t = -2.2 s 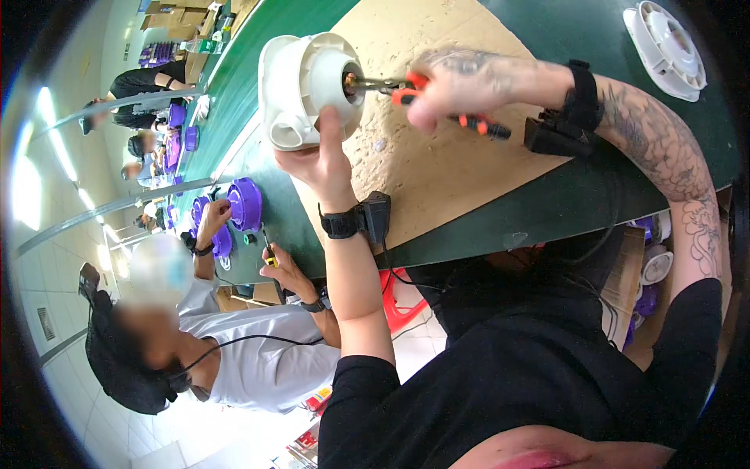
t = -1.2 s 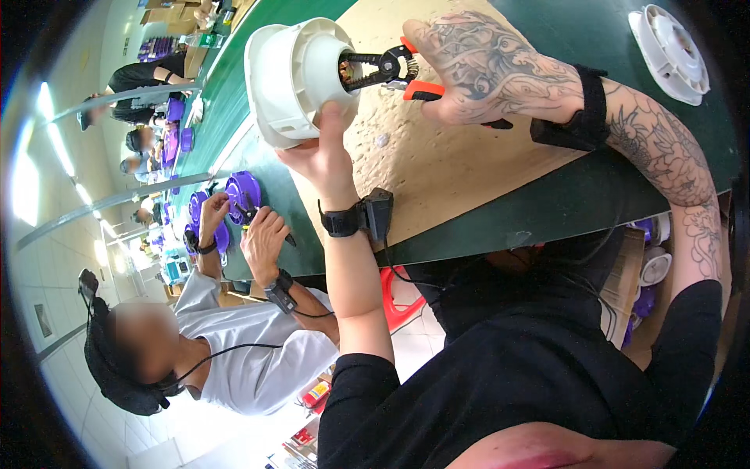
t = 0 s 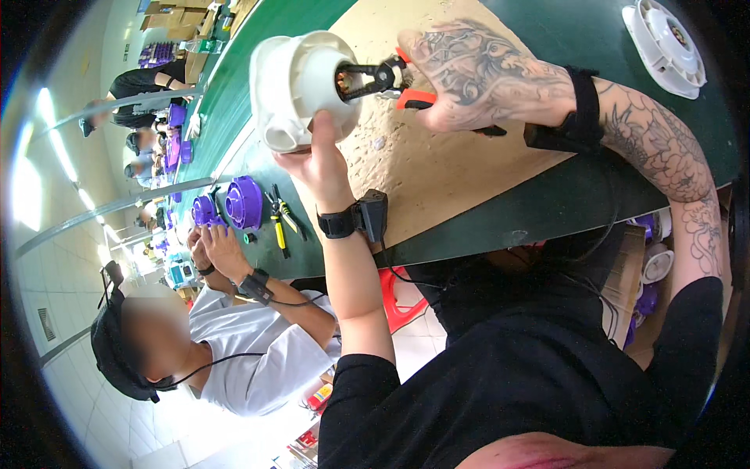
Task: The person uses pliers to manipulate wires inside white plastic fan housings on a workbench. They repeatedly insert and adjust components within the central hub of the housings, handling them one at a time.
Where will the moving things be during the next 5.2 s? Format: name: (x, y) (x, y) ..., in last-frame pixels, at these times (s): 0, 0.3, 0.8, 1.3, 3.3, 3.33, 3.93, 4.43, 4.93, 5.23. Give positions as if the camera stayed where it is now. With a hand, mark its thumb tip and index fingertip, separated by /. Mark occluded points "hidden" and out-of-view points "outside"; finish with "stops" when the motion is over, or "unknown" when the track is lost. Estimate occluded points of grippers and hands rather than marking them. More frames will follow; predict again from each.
orange and black pliers: (407, 80) (392, 97) (383, 91) (377, 81) (386, 67) (390, 63) (410, 63) (421, 72) (407, 70) (400, 66)
white plastic fan housing: (302, 91) (294, 97) (294, 96) (285, 89) (306, 64) (312, 57) (329, 57) (356, 65) (328, 67) (322, 65)
small copper-wound motor: (345, 81) (336, 89) (332, 88) (323, 80) (342, 62) (346, 57) hidden hidden hidden hidden
purple plastic fan housing: hidden hidden hidden (219, 78) (219, 78) (219, 78) (219, 78) (231, 70) (214, 108) (256, 154)
left hand: (325, 116)/(272, 99) (318, 118)/(273, 103) (306, 115)/(273, 99) (310, 113)/(275, 93) (300, 112)/(274, 97) (287, 113)/(266, 100) (223, 93)/(208, 94) (244, 83)/(229, 78) (220, 112)/(210, 110) (262, 159)/(251, 154)
right hand: (419, 104)/(423, 72) (399, 119)/(405, 115) (377, 114)/(398, 120) (382, 107)/(402, 104) (387, 67)/(394, 96) (392, 58)/(396, 91) (426, 54)/(420, 96) (444, 61)/(433, 104) (423, 58)/(422, 99) (411, 54)/(413, 95)

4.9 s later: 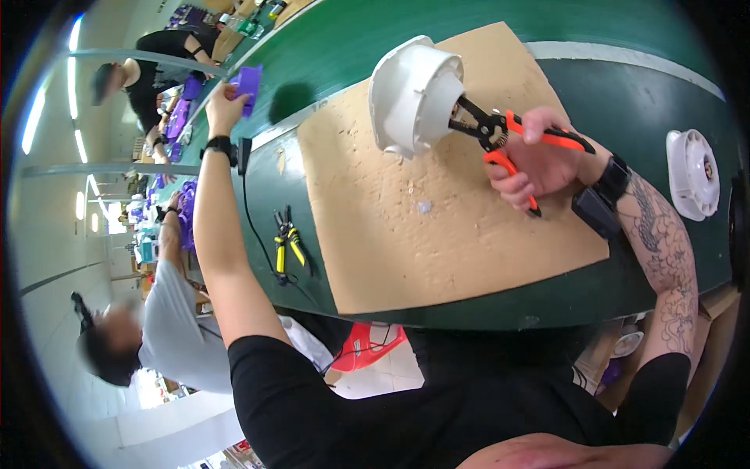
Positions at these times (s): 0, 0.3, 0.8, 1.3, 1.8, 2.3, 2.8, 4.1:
orange and black pliers: (504, 137) (498, 130) (511, 120) (510, 125) (543, 144) (540, 159) (522, 149) (504, 144)
white plastic fan housing: (416, 97) (415, 94) (422, 74) (425, 88) (453, 53) (475, 99) (438, 104) (406, 90)
purple plastic fan housing: (245, 89) (283, 163) (282, 169) stops
left hand: (247, 95)/(236, 89) (283, 166)/(272, 156) (478, 247)/(507, 245) (509, 432)/(528, 442) (467, 114)/(342, 58) (484, 142)/(443, 97) (474, 134)/(405, 94) (423, 124)/(373, 96)
right hand: (528, 133)/(507, 174) (515, 122)/(499, 166) (524, 109)/(505, 156) (522, 105)/(503, 150) (538, 170)/(544, 165) (539, 193)/(554, 155) (529, 176)/(540, 139) (509, 173)/(526, 146)

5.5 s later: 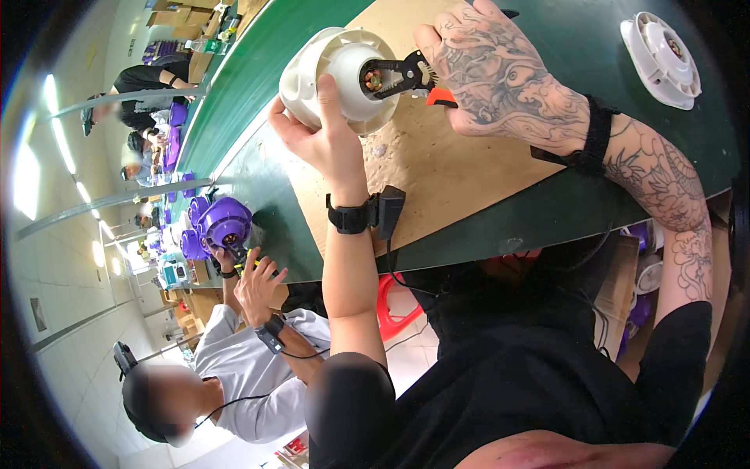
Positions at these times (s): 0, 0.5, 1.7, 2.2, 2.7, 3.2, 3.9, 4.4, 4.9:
orange and black pliers: (431, 73) (435, 73) (433, 76) (424, 92) (420, 90) (432, 81) (439, 109) (431, 138) (411, 140)
white plastic fan housing: (337, 81) (343, 79) (344, 83) (320, 82) (322, 76) (341, 73) (356, 93) (355, 105) (341, 108)
small copper-wound motor: (373, 80) (376, 77) (372, 77) (357, 78) (359, 71) (374, 67) (386, 88) (388, 94) (370, 91)
left hand: (322, 79)/(296, 89) (329, 74)/(300, 85) (334, 78)/(304, 90) (330, 90)/(279, 107) (346, 86)/(289, 86) (359, 73)/(289, 70) (363, 80)/(316, 81) (384, 88)/(318, 82) (346, 81)/(293, 76)
right hand: (449, 98)/(439, 45) (444, 102)/(427, 32) (450, 110)/(430, 38) (424, 119)/(436, 122) (426, 122)/(444, 110) (438, 110)/(456, 86) (449, 132)/(465, 115) (443, 173)/(462, 144) (411, 182)/(430, 141)

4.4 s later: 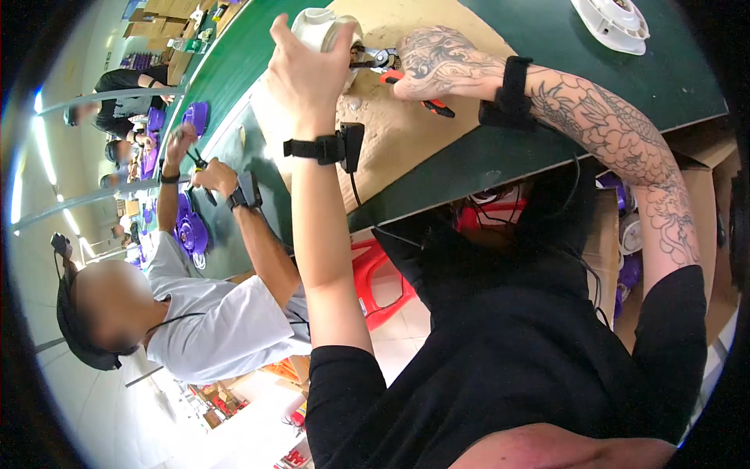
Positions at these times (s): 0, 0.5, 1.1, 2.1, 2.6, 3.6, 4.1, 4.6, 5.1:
orange and black pliers: (394, 64) (375, 67) (445, 51) outside outside outside outside outside outside
white plastic fan housing: (326, 42) (312, 56) (270, 62) (340, 64) (355, 10) outside outside stops
small copper-wound motor: (355, 54) (339, 52) (380, 36) outside outside outside stops
left hand: (351, 26)/(295, 29) (319, 25)/(273, 30) (241, 46)/(237, 61) (321, 34)/(341, 40) (322, 10)/(342, 13) outside outside outside (422, 31)/(416, 9)
right hand: (407, 90)/(423, 72) (378, 100)/(394, 73) (460, 84)/(475, 65) (408, 6)/(423, 3) outside outside outside outside outside

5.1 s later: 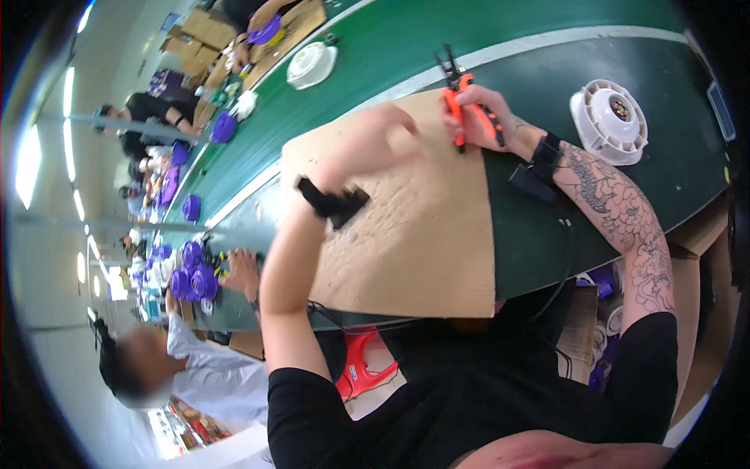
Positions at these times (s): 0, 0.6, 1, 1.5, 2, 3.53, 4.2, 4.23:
orange and black pliers: (459, 91) (672, 235) (611, 331) (585, 340) (580, 372) (400, 191) (392, 136) (393, 135)
white plastic fan housing: hidden (592, 326) (592, 326) (592, 326) (587, 345) (317, 135) (325, 141) (326, 140)
left hand: (415, 159)/(413, 129) (418, 216)/(431, 164) (403, 162)/(398, 126) (403, 160)/(395, 132) (405, 163)/(397, 135) (293, 140)/(292, 129) (305, 148)/(299, 132) (306, 148)/(300, 132)
right hand: (457, 96)/(449, 109) (668, 247)/(657, 215) (607, 330)/(603, 335) (575, 341)/(573, 344) (568, 368)/(567, 367) (419, 198)/(372, 164) (407, 158)/(400, 117) (407, 156)/(400, 116)

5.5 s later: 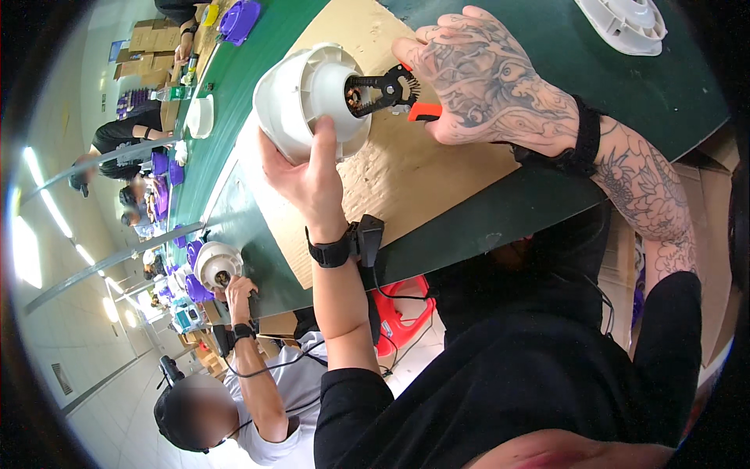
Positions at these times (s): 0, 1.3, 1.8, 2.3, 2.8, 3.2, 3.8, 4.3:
orange and black pliers: (415, 90) (416, 103) outside (695, 237) (625, 233) (618, 230) (671, 276) (601, 345)
white plastic fan housing: (312, 103) (329, 103) (299, 114) (546, 41) (588, 11) stops
white housing with purple insert: (610, 210) (610, 210) (610, 210) (610, 210) (610, 210) (604, 210) (662, 237) (547, 201)
left hand: (322, 118)/(285, 97) (332, 122)/(284, 109) (238, 131)/(253, 105) outside outside (437, 48)/(435, 40) (481, 156)/(494, 149) (420, 120)/(537, 169)
right hand: (445, 118)/(431, 74) (443, 125)/(431, 90) (377, 51)/(403, 12) (685, 275)/(683, 226) (624, 223)/(620, 228) (619, 229)/(611, 222) (667, 279)/(666, 260) (583, 359)/(592, 301)

